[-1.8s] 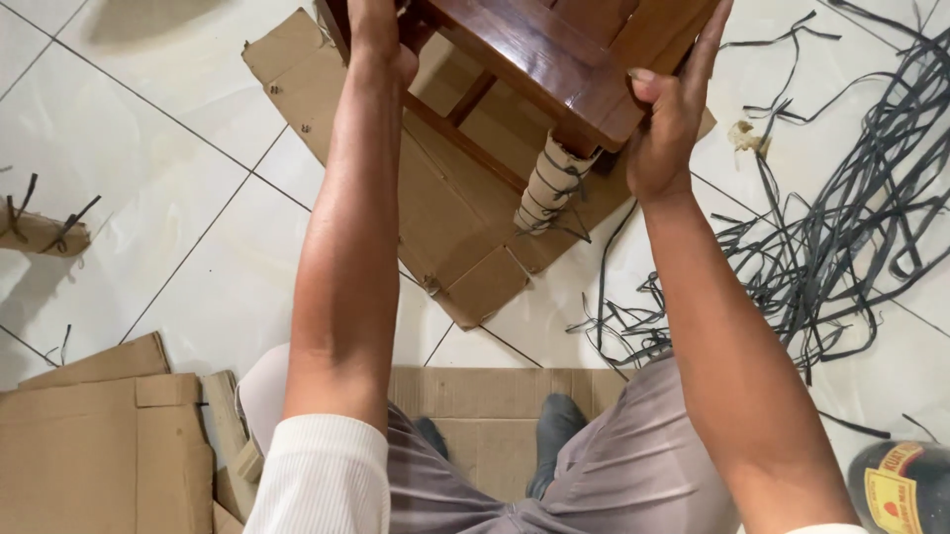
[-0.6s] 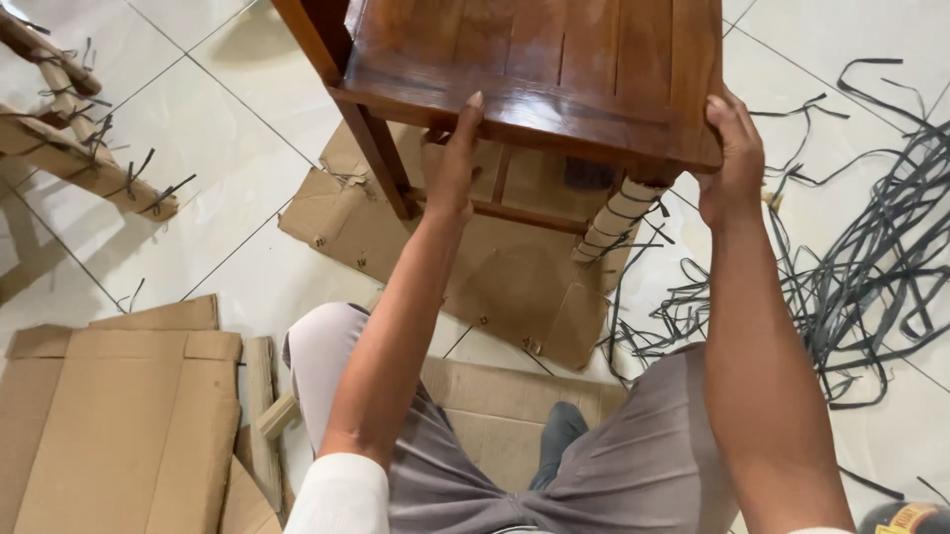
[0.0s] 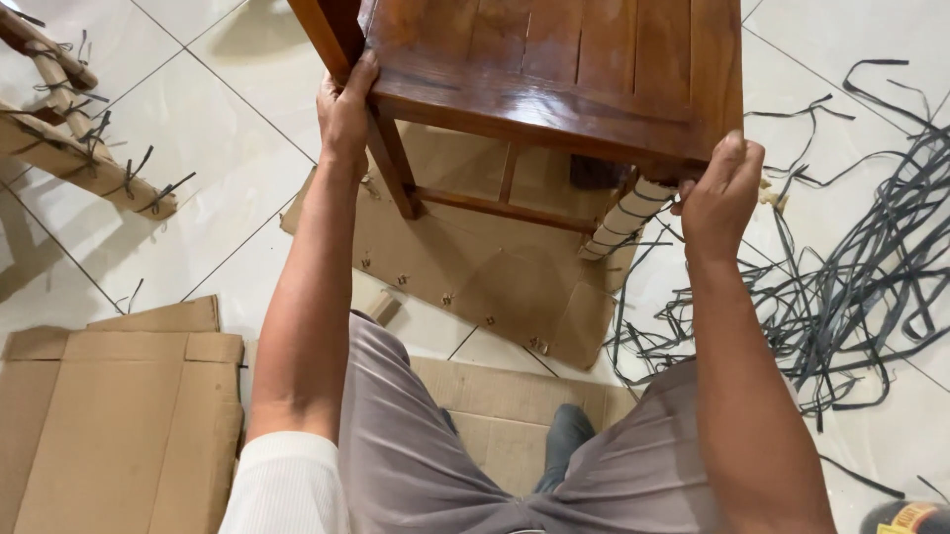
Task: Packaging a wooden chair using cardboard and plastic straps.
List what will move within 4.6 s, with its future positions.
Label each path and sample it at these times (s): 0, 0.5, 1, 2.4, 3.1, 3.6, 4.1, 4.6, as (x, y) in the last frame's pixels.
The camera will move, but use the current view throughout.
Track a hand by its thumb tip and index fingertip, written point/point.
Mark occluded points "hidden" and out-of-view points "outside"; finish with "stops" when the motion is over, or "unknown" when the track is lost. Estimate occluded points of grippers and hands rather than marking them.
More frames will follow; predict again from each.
varnished wooden chair: (542, 77) (550, 77) (562, 71) (543, 60) stops
folded cardboard strip with green marks: (378, 310) (378, 310) (378, 310) (378, 310) (306, 383) (321, 390) (343, 391) (332, 394)
large stapled cardboard sheet: (472, 234) (479, 223) (463, 216) stops
left hand: (372, 58)/(372, 52) (386, 92)/(383, 82) (405, 185)/(386, 160) (398, 311)/(385, 291) (356, 368)/(338, 337) (358, 379)/(344, 356) (367, 369)/(369, 368) (393, 349)/(395, 344)
right hand: (739, 133)/(717, 148) (763, 103)/(734, 119) (783, 103)/(744, 89) (425, 331)/(418, 294) (391, 362)/(385, 335) (417, 364)/(412, 341) (436, 366)/(428, 341) (448, 361)/(440, 334)

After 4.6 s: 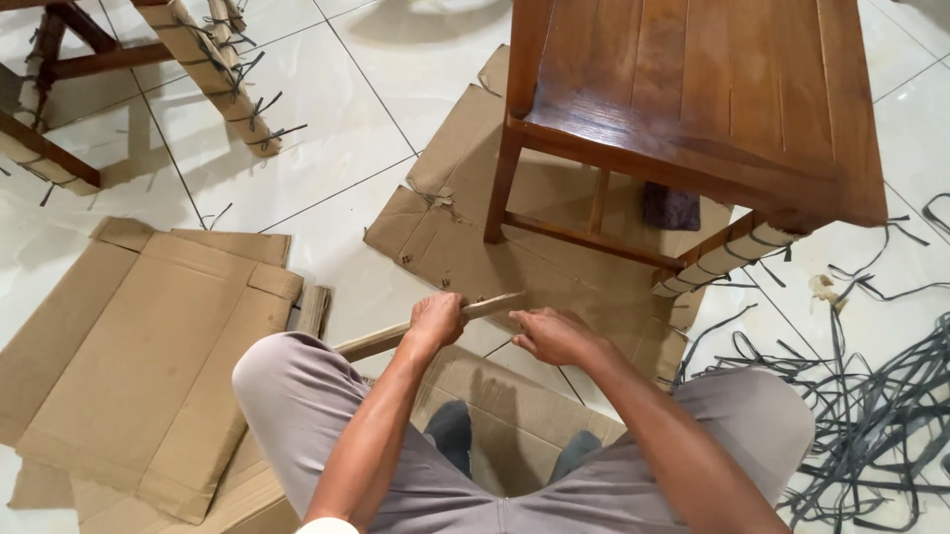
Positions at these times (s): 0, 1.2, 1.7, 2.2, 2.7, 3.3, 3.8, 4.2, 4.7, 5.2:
folded cardboard strip with green marks: (430, 323) (377, 372) (333, 372) (333, 372) (333, 372) (367, 324) (441, 323) (505, 306) (533, 295) (552, 287)
plain folded cardboard strip: (312, 314) (312, 314) (312, 314) (293, 352) (361, 337) (389, 291) stops
left hand: (458, 318)/(460, 315) (426, 346)/(423, 332) (333, 360)/(300, 339) (325, 359)/(289, 354) (387, 341)/(373, 338) (399, 297)/(397, 286) (480, 276)/(489, 276) (518, 281)/(525, 284) (526, 319)/(541, 290) (557, 315)/(564, 301)
right hand: (514, 341)/(512, 316) (460, 341)/(457, 318) (450, 347)/(447, 325) (458, 343)/(457, 322) (465, 343)/(463, 322) (489, 325)/(485, 303) (524, 290)/(518, 252) (566, 284)/(573, 272) (612, 294)/(613, 270) (574, 289)/(596, 274)

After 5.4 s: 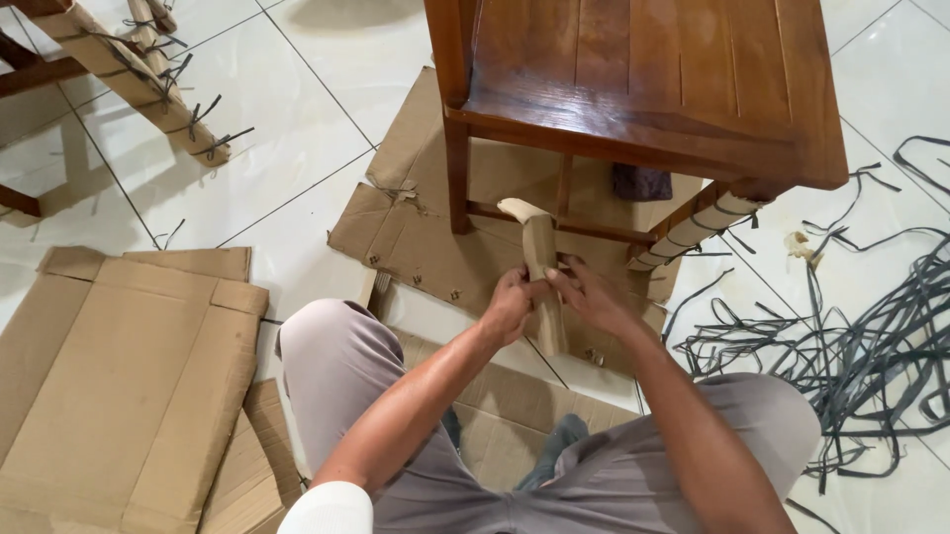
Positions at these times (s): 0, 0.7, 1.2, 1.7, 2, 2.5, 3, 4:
folded cardboard strip with green marks: (540, 270) (565, 241) (569, 216) (573, 184) (574, 179) (574, 185) (573, 177) (565, 191)
left hand: (549, 283)/(554, 271) (517, 280)/(511, 254) (510, 248)/(526, 214) (507, 220)/(519, 198) (515, 214)/(527, 187) (542, 229)/(535, 217) (529, 223)/(521, 196) unknown
right hand: (551, 273)/(564, 259) (602, 288)/(602, 254) (603, 277)/(592, 250) (606, 243)/(597, 217) (603, 242)/(600, 211) (601, 245)/(606, 228) (603, 244)/(609, 229) (599, 252)/(607, 234)

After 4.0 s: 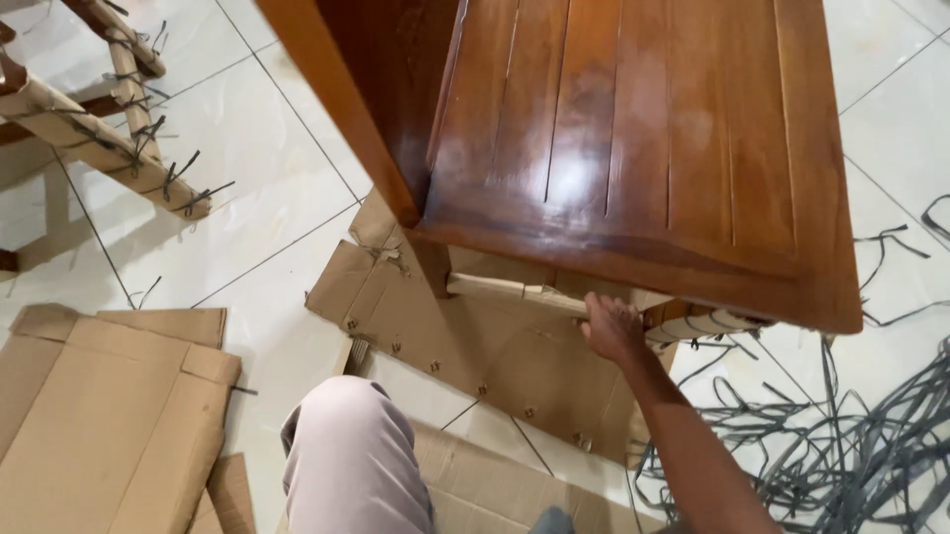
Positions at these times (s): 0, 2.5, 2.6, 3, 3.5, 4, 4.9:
folded cardboard strip with green marks: (534, 294) (527, 295) (529, 297) (531, 302) (542, 299) (534, 306) (520, 320)
right hand: (584, 328)/(593, 309) (579, 325)/(592, 305) (579, 326)/(592, 305) (584, 328)/(594, 311) (590, 323)/(596, 299) (579, 344)/(584, 326) (567, 352)/(574, 335)

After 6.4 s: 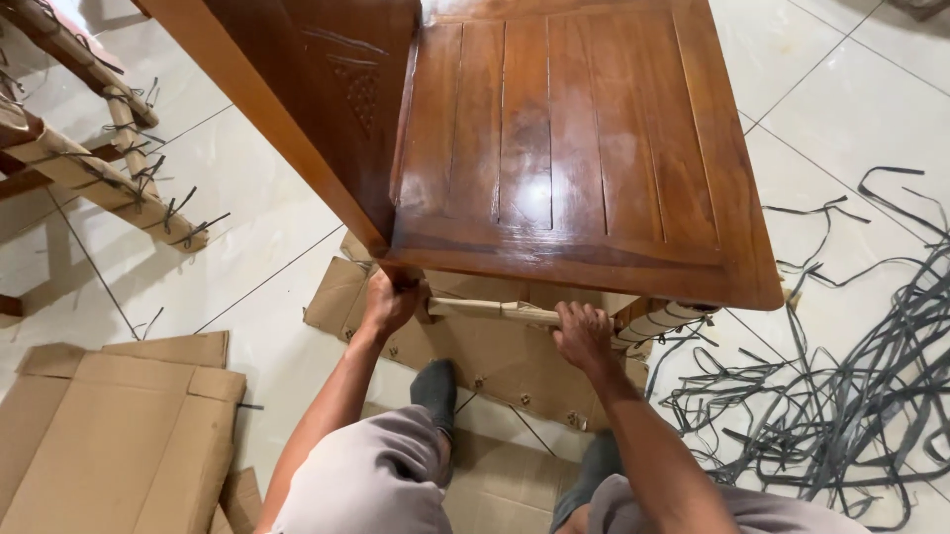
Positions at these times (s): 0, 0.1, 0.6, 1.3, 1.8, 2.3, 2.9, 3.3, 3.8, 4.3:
varnished wooden chair: (542, 178) (538, 178) (544, 185) (554, 194) stops
left hand: (423, 283)/(416, 277) (423, 284)/(417, 279) (424, 287)/(415, 282) (421, 347)/(411, 330) (500, 376)/(503, 346) (600, 410)/(600, 392) (571, 440)/(573, 419) (565, 456)/(574, 428) (573, 452)/(581, 429) (563, 457)/(571, 437)
right hand: (557, 333)/(561, 313) (557, 332)/(561, 311) (558, 335)/(560, 314) (552, 337)/(565, 295) (570, 366)/(595, 332) (650, 415)/(672, 398) (651, 442)/(663, 429) (632, 437)/(645, 419) (660, 423)/(666, 416) (641, 434)/(659, 413)

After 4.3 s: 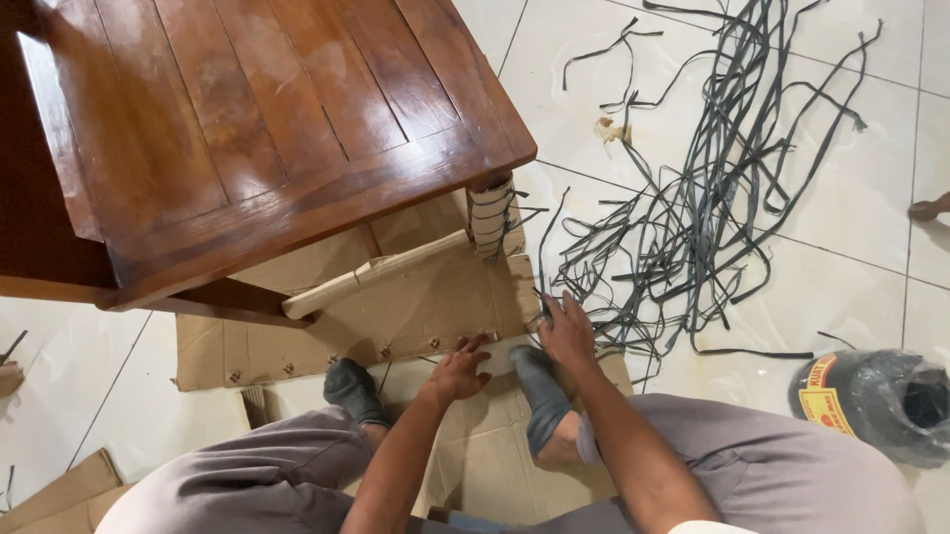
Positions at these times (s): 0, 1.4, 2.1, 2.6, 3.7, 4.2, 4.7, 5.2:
short black plastic strap: hidden hidden hidden hidden (573, 258) (550, 272) (472, 289) (454, 306)
left hand: (488, 378)/(490, 356) (488, 379)/(493, 356) (489, 375)/(492, 354) (489, 375)/(491, 356) (490, 376)/(493, 354) (491, 318)/(490, 310) (447, 274)/(457, 279) (435, 294)/(439, 293)
right hand: (541, 322)/(549, 295) (583, 274)/(585, 269) (618, 238)/(606, 242) (579, 270)/(581, 285) (570, 246)/(572, 244) (547, 253)/(542, 253) (488, 294)/(478, 301) (466, 310)/(463, 319)

